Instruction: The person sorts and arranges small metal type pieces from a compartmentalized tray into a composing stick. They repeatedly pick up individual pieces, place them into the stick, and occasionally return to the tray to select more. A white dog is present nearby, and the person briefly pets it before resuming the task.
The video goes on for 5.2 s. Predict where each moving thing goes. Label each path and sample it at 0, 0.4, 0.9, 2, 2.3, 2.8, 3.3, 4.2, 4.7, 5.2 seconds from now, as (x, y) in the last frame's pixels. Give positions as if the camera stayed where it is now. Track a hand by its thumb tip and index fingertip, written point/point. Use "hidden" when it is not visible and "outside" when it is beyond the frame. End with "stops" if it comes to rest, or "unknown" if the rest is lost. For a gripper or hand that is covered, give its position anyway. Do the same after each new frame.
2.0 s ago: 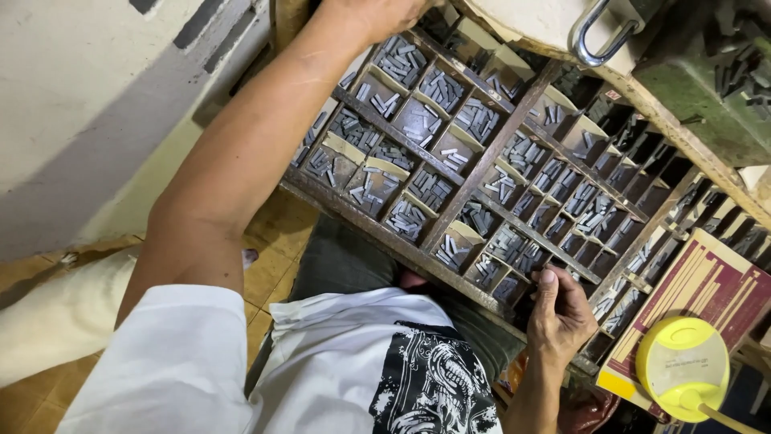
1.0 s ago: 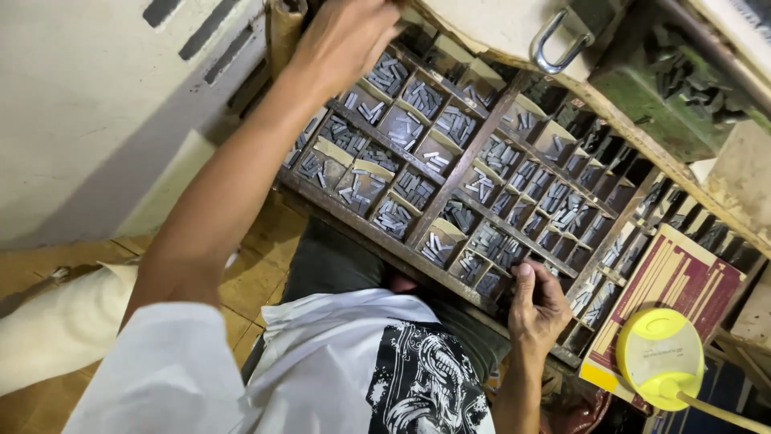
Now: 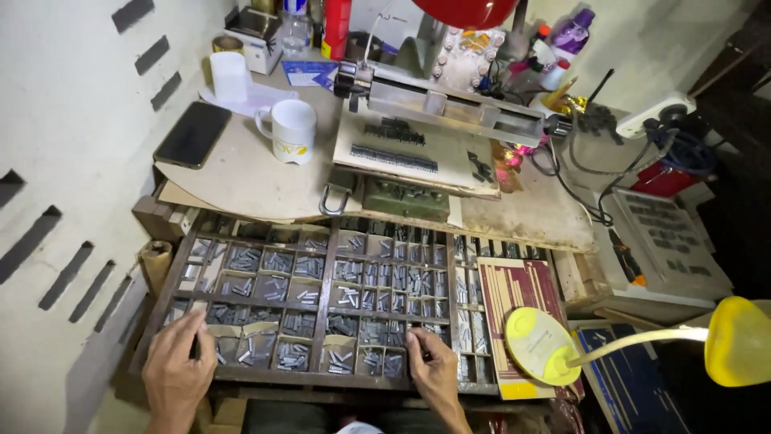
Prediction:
short row of metal type pieces: (428, 165) (428, 165) (428, 165) (428, 165) (428, 165) (428, 165) (427, 164) (435, 166) (447, 168) (369, 344)
left hand: (201, 325)/(202, 310) (200, 325)/(204, 312) (199, 325)/(203, 312) (200, 328)/(207, 313) (197, 329)/(204, 316) (197, 323)/(200, 313) (195, 323)/(198, 313) (193, 322)/(196, 311) (246, 308)/(245, 293) (348, 358)/(361, 335)
right hand: (410, 339)/(405, 332) (409, 340)/(406, 332) (410, 342)/(406, 336) (422, 322)/(418, 317) (451, 207)/(451, 205) (426, 163)/(427, 151) (422, 167)/(423, 159) (438, 175)/(434, 158) (439, 185)/(443, 180) (357, 363)/(371, 336)

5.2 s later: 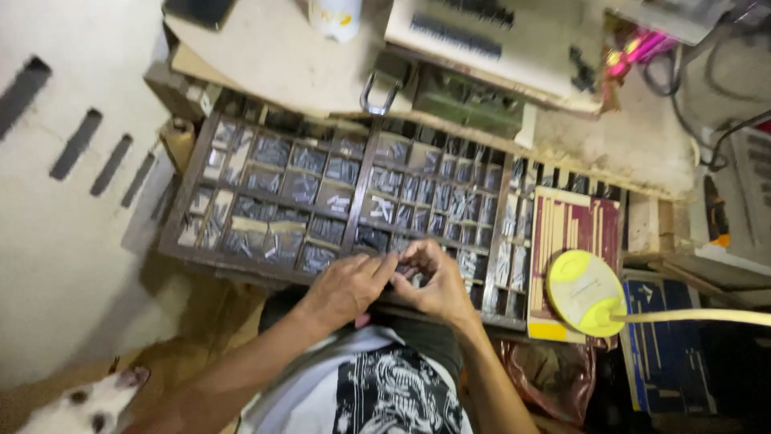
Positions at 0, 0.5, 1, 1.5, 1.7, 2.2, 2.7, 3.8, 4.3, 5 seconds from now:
short row of metal type pieces: (401, 262) (393, 289) (391, 290) (341, 292) (329, 296) (354, 283) (374, 280) (312, 279) (301, 253) (350, 283)
left hand: (377, 272)/(394, 252) (381, 294)/(400, 277) (384, 289)/(400, 273) (351, 298)/(358, 287) (341, 304)/(349, 297) (353, 292)/(361, 279) (366, 285)/(378, 269) (313, 284)/(325, 266) (301, 264)/(310, 250) (348, 285)/(356, 264)
right hand: (387, 280)/(405, 255) (394, 294)/(401, 277) (393, 294)/(400, 284) (356, 242)/(358, 236) (316, 206)/(317, 198) (437, 235)/(437, 229) (383, 291)/(382, 274) (275, 152)/(272, 161) (343, 213)/(338, 206) (352, 288)/(350, 277)

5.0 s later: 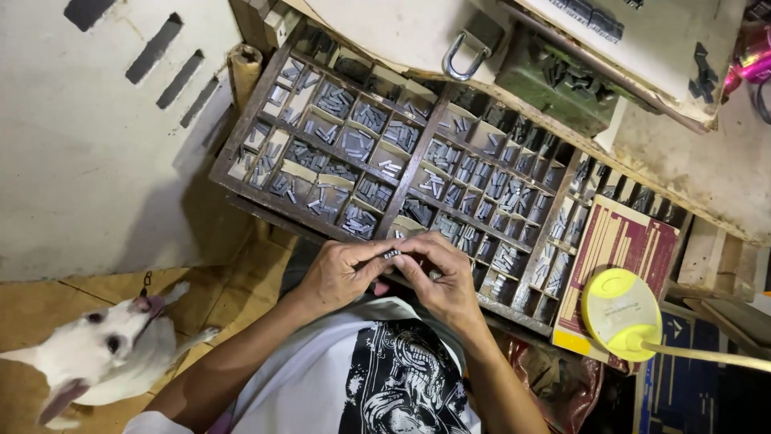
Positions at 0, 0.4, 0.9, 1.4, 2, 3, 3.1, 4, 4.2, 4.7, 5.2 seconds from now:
short row of metal type pieces: (392, 253) (354, 255) (337, 241) (356, 246) (355, 246) hidden hidden hidden hidden hidden hidden
left hand: (390, 255)/(401, 235) (355, 264)/(363, 246) (344, 248)/(351, 227) (359, 245)/(368, 226) (359, 252)/(369, 231) (347, 244)/(353, 218) (353, 247)/(361, 223) (348, 239)/(353, 216) (354, 225)/(357, 195) stops
right hand: (395, 259)/(395, 248) (361, 216)/(358, 212) (331, 146)/(331, 141) (360, 254)/(352, 238) (407, 250)/(406, 244) (369, 207)/(362, 203) (363, 242)/(361, 233) (471, 120)/(467, 109) (625, 56)/(623, 47) (579, 24)/(585, 13) (610, 45)/(601, 34)

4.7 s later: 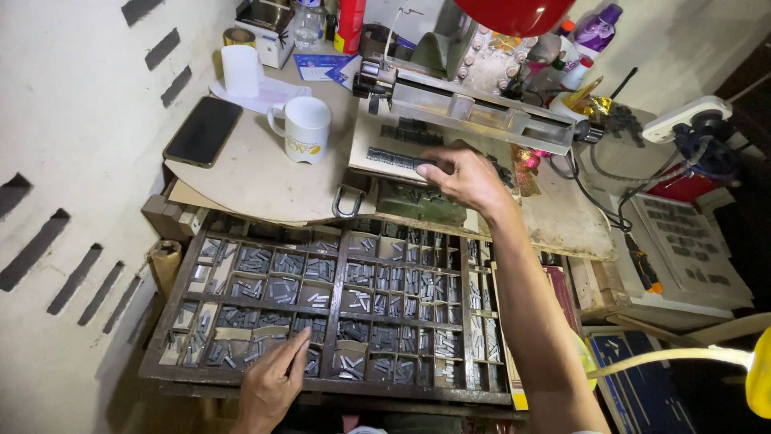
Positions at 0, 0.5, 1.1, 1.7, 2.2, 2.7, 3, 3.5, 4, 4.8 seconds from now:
short row of metal type pieces: (429, 165) (442, 167) (446, 171) (375, 325) (379, 361) (376, 361) (373, 361) (336, 378) (335, 379) (329, 380)
left hand: (307, 353)/(305, 331) (308, 354)/(306, 330) (309, 352)/(307, 331) (353, 342)/(361, 305) (355, 374)/(371, 349) (374, 366)/(381, 350) (373, 368)/(378, 349) (346, 386)/(348, 373) (341, 388)/(347, 375) (336, 387)/(339, 372)
right hand: (416, 168)/(420, 156) (440, 174)/(436, 166) (453, 185)/(473, 187) (374, 337)/(376, 328) (374, 376)/(379, 360) (377, 368)/(380, 354) (377, 369)/(379, 358) (416, 335)/(417, 332) (436, 315)/(438, 304) (426, 338)/(440, 318)

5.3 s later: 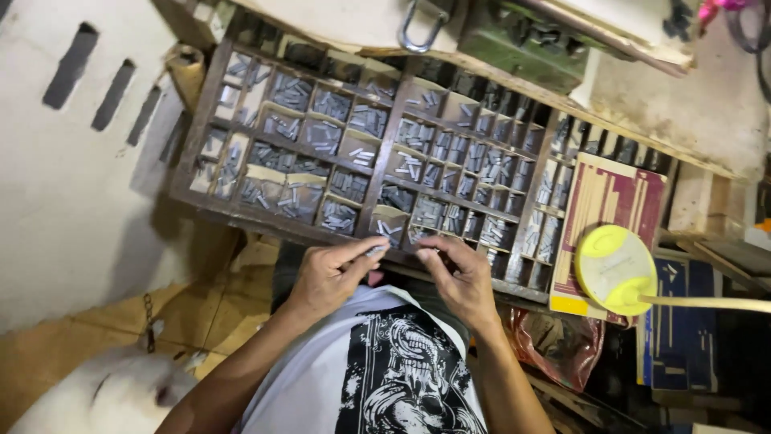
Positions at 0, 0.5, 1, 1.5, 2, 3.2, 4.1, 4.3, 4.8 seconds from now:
short row of metal type pieces: (377, 250) (387, 256) (353, 258) (335, 259) (285, 213) (422, 255) (366, 272) (365, 275) (389, 256)
left hand: (375, 257)/(382, 241) (380, 262)/(395, 244) (357, 269)/(365, 251) (340, 268)/(342, 254) (289, 224)/(290, 207) (417, 267)/(425, 253) (372, 284)/(386, 264) (367, 281)/(382, 262) (387, 265)/(404, 244)
right hand: (418, 251)/(416, 243) (390, 260)/(390, 246) (375, 235)/(374, 230) (306, 220)/(302, 210) (388, 196)/(385, 185) (443, 260)/(439, 248) (419, 253)/(418, 247) (405, 236)/(406, 227) (468, 203)/(466, 197)

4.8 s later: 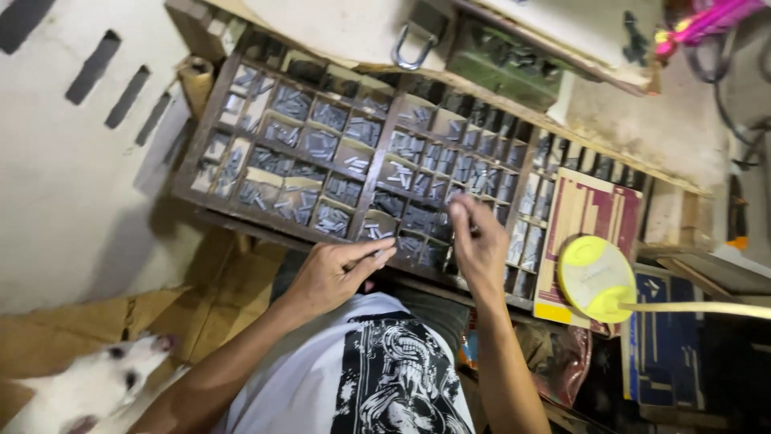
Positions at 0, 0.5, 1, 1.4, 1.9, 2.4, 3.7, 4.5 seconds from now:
short row of metal type pieces: (381, 252) (387, 258) (364, 245) (344, 250) (352, 246) hidden hidden hidden
left hand: (379, 260)/(395, 242) (383, 267)/(396, 246) (364, 253)/(374, 234) (350, 257)/(357, 241) (353, 251)/(362, 234) (346, 235)/(355, 217) (342, 234)/(347, 220) (339, 234)/(340, 216)
right hand: (456, 207)/(454, 201) (386, 266)/(386, 250) (388, 233)/(383, 230) (368, 212)/(364, 209) (363, 180)/(360, 178) (375, 166)/(367, 166) (515, 226)/(514, 218) (519, 210)/(512, 200)

